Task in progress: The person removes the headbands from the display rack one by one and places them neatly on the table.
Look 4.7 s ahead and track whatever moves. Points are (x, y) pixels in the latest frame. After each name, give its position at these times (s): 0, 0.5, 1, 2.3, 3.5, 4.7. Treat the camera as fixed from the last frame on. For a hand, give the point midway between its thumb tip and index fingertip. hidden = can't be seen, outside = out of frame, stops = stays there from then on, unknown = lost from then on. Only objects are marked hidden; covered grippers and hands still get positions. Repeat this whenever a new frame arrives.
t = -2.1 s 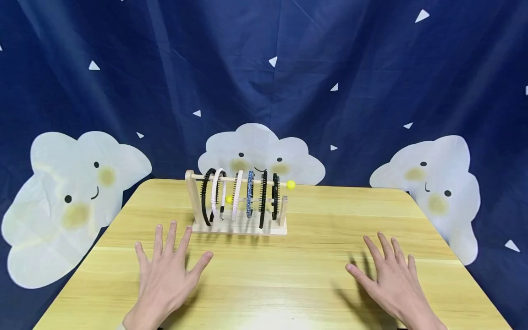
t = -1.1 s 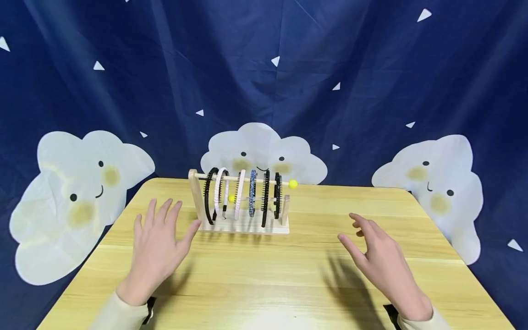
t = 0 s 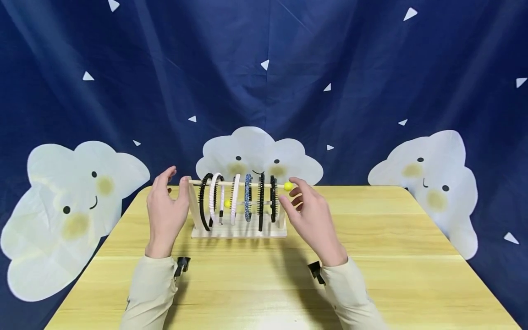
small black toothed headband: (273, 198) (273, 198) (274, 198) (274, 197) (285, 190) (313, 182)
left hand: (177, 172) (181, 177) (185, 179) (186, 180) unknown
right hand: (281, 190) (274, 193) (269, 196) (272, 196) (301, 184) (333, 185)

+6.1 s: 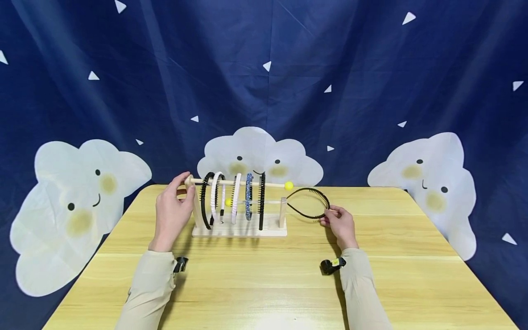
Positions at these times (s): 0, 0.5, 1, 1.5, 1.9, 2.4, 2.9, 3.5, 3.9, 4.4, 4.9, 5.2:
right hand: (327, 209) (326, 211) (324, 213) (324, 213) (324, 213) (324, 213) (324, 207) (318, 186) (300, 185) (275, 193) (262, 201) (260, 203)

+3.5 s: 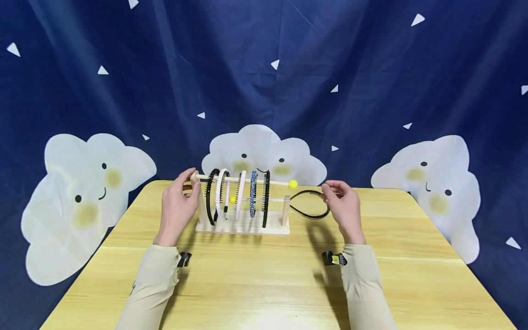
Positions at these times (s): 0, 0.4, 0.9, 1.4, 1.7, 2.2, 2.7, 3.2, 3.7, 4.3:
large black toothed headband: (266, 199) (266, 199) (266, 199) (266, 199) (266, 199) (267, 198) (269, 199) (273, 197) (280, 191) (298, 182)
right hand: (323, 186) (305, 183) (280, 191) (266, 199) (265, 200) (267, 199) (270, 195) (281, 190) (295, 186) (317, 179)

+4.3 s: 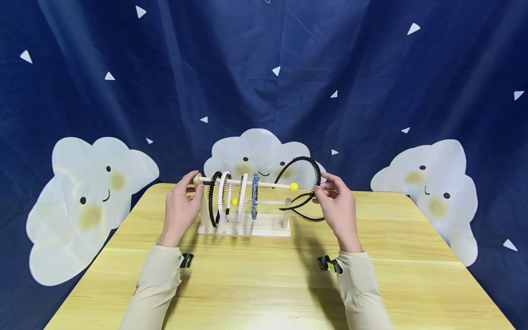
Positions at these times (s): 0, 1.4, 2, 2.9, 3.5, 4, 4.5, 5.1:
large black toothed headband: (299, 184) (332, 175) (348, 179) (356, 193) (356, 205) (354, 207) (353, 209) (350, 209)
right hand: (317, 181) (356, 179) (373, 186) (379, 205) (377, 217) (376, 218) (375, 218) (372, 220)

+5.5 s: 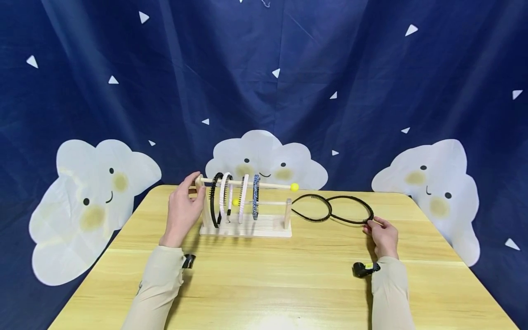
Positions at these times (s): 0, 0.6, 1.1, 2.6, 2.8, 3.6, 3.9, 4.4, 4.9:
right hand: (372, 221) (370, 222) (371, 221) (359, 189) (354, 186) (309, 183) (278, 188) (254, 192) (251, 193)

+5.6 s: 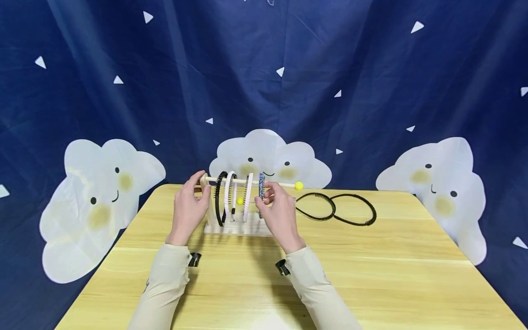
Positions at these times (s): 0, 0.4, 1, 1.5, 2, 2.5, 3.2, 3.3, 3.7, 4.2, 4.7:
blue patterned headband: (262, 195) (262, 195) (270, 188) (282, 187) (289, 187) (297, 185) (308, 182) (312, 180) (324, 178) (351, 174) (380, 174)
right hand: (257, 192) (259, 192) (270, 186) (288, 185) (300, 181) (309, 178) (327, 175) (331, 174) (345, 173) (373, 172) (403, 174)

